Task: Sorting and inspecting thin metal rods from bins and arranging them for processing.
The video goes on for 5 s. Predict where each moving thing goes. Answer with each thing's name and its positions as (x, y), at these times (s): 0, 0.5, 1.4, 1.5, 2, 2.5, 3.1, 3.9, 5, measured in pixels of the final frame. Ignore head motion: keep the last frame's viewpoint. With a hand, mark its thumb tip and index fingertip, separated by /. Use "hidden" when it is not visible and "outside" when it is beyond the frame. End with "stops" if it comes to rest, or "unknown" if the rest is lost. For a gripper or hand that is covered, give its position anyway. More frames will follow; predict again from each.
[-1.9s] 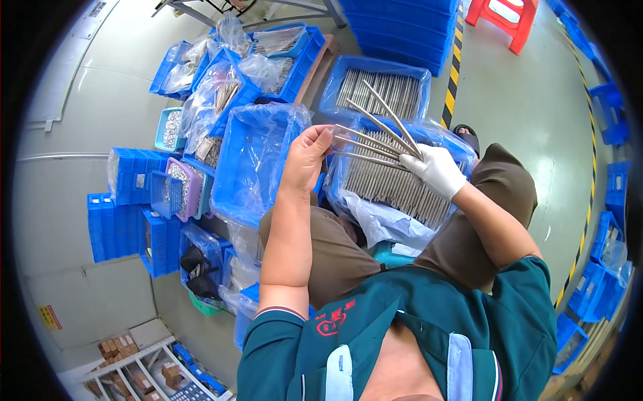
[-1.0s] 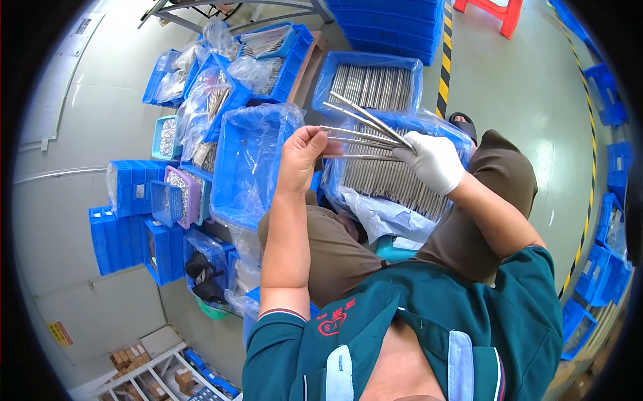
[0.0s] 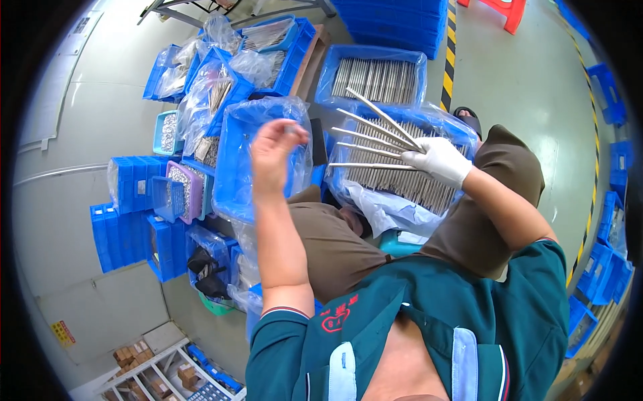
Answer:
small round metal ring gauge: (291, 130) hidden hidden hidden hidden (320, 121) (334, 122) (322, 121) (319, 119)
bunch of thin metal rods: (382, 138) (373, 135) (387, 134) (382, 134) (364, 124) (376, 126) (380, 128) (373, 142) (360, 158)
thin metal rod: (372, 150) (366, 149) (212, 97) hidden hidden hidden hidden hidden hidden
left hand: (302, 132)/(303, 123) (331, 142)/(333, 153) (211, 109)/(212, 112) (227, 111)/(225, 111) (292, 102)/(302, 105) (310, 113)/(324, 114) (338, 120)/(340, 114) (318, 115)/(326, 113) (316, 116)/(324, 113)
right hand: (406, 154)/(407, 153) (397, 152)/(405, 149) (402, 150)/(406, 156) (400, 151)/(404, 157) (390, 140)/(402, 148) (398, 145)/(408, 153) (399, 144)/(407, 145) (397, 158)/(403, 160) (384, 173)/(394, 173)

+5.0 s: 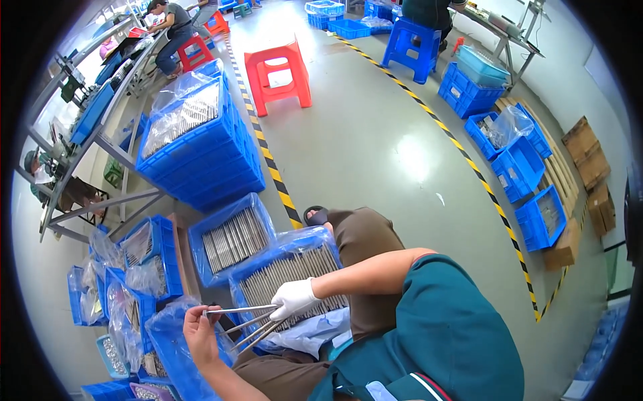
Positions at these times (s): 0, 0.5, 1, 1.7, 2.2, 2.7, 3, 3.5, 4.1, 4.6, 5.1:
small round metal ring gauge: (205, 314) (207, 319) (219, 329) (196, 321) (186, 335) (178, 333) (179, 337) (186, 340) (200, 323) (208, 317) (198, 315)
bunch of thin metal rods: (251, 321) (254, 325) (257, 339) (260, 266) (233, 244) (229, 241) (231, 242) hidden hidden hidden hidden
left hand: (201, 314)/(205, 307) (206, 320)/(207, 311) (225, 331)/(221, 319) (187, 319)/(195, 316) (177, 336)/(189, 329) (170, 336)/(184, 331) (170, 339)/(185, 334) (175, 341)/(185, 330) (191, 321)/(200, 319) (197, 307)/(206, 307) (186, 311)/(194, 312)
right hand: (273, 320)/(283, 312) (276, 322)/(286, 314) (277, 334)/(291, 335) (261, 272)/(263, 275) (235, 251)/(235, 255) (230, 247)/(233, 249) (238, 251)/(241, 247) (227, 242)/(228, 237) (318, 248)/(324, 238) (323, 259)/(335, 243) (331, 247)/(337, 244)

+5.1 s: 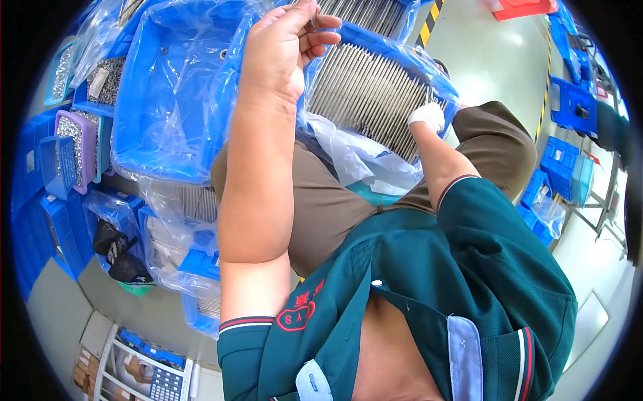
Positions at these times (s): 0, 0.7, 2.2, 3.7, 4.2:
small round metal ring gauge: (313, 18) (318, 23) (362, 23) (382, 27) (383, 32)
bunch of thin metal rods: (426, 108) (411, 125) (414, 41) (429, 50) (421, 53)
left hand: outside/(311, 9) (310, 8)/(318, 20) (363, 7)/(366, 14) (389, 23)/(381, 17) (393, 33)/(384, 24)
right hand: (426, 107)/(430, 110) (408, 99)/(409, 104) (438, 75)/(438, 88) (449, 80)/(450, 85) (442, 84)/(438, 87)

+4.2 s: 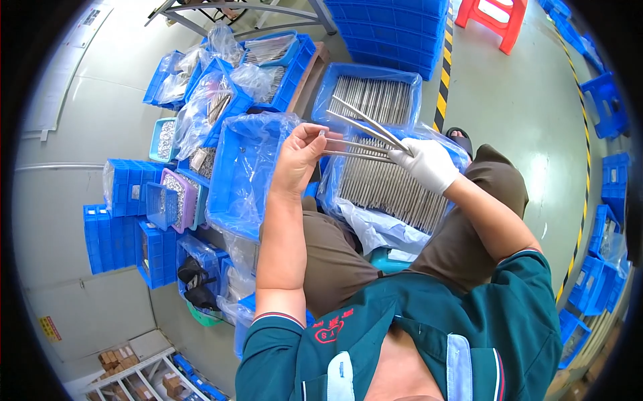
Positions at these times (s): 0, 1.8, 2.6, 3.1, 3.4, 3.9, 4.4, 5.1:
bunch of thin metal rods: (372, 136) (378, 155) (382, 151) (365, 149) (368, 157) (360, 162) (359, 176) (359, 179)
thin metal rod: (360, 145) (212, 136) hidden hidden hidden hidden hidden hidden
left hand: (325, 137)/(326, 132) (199, 155)/(206, 160) (249, 122)/(250, 121) (314, 124)/(324, 127) (320, 134)/(324, 130) (323, 143)/(329, 133) (307, 128)/(319, 129) (317, 134)/(323, 132)
right hand: (392, 154)/(401, 157) (396, 169)/(402, 176) (395, 163)/(406, 170) (386, 160)/(396, 165) (389, 167)/(396, 171) (379, 169)/(388, 185) (379, 183)/(390, 189) (379, 186)/(392, 194)

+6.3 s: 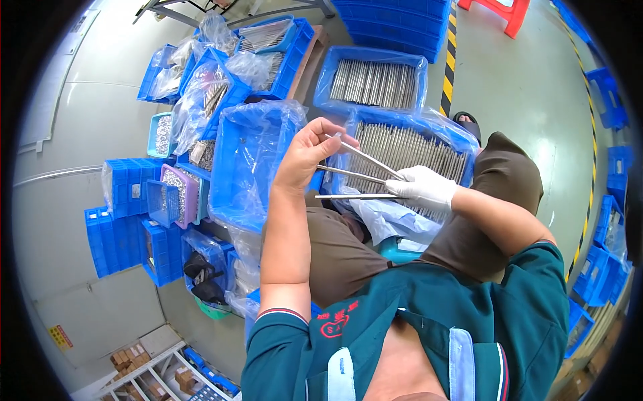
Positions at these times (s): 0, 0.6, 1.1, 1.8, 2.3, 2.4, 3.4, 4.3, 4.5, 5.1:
small round metal ring gauge: (337, 139) (338, 142) (298, 131) (305, 121) (289, 126) (288, 125) (289, 128) (297, 125) (299, 121) (291, 128)
bunch of thin metal rods: (366, 177) (366, 172) (380, 150) (405, 97) (374, 85) (373, 82) hidden hidden hidden hidden
left hand: (341, 136)/(344, 133) (339, 130)/(343, 138) (288, 123)/(300, 128) (295, 117)/(310, 119) (276, 119)/(297, 123) (275, 119)/(296, 124) (275, 122)/(297, 120) (288, 120)/(303, 124) (286, 113)/(298, 120) (279, 117)/(291, 123)
right hand: (385, 184)/(399, 196) (386, 182)/(395, 185) (399, 168)/(401, 174) (401, 102)/(401, 105) (371, 89)/(370, 93) (370, 85)/(368, 89) (376, 72)/(379, 74) (444, 176)/(451, 176) (468, 178)/(468, 179) (454, 177)/(465, 179)

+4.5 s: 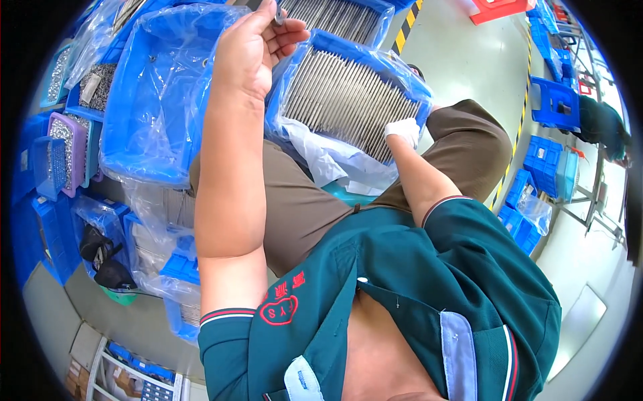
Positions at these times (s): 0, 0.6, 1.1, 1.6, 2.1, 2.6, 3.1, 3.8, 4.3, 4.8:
small round metal ring gauge: (279, 15) (265, 21) (288, 6) (275, 19) (282, 28) (306, 53) hidden hidden hidden hidden
bunch of thin metal rods: hidden hidden hidden (375, 133) (380, 101) (390, 97) (405, 100) (419, 84) (432, 72) (467, 70)
thin metal rod: hidden hidden hidden hidden hidden (376, 86) (396, 102) (358, 15) (414, 71) hidden
left hand: (265, 1)/(278, 14) (254, 3)/(268, 14) outside/(290, 3) (263, 6)/(281, 17) (272, 14)/(286, 27) (306, 32)/(315, 36) (376, 42)/(383, 58) (296, 7)/(301, 11) (389, 74)/(391, 86) (347, 50)/(373, 65)
right hand: (407, 126)/(406, 126) (391, 123)/(401, 126) (392, 117)/(397, 121) (380, 115)/(385, 118) (385, 84)/(378, 84) (384, 81)/(365, 87) (395, 81)/(381, 85) (411, 62)/(399, 67) (439, 42)/(429, 51) (520, 60)/(497, 61)

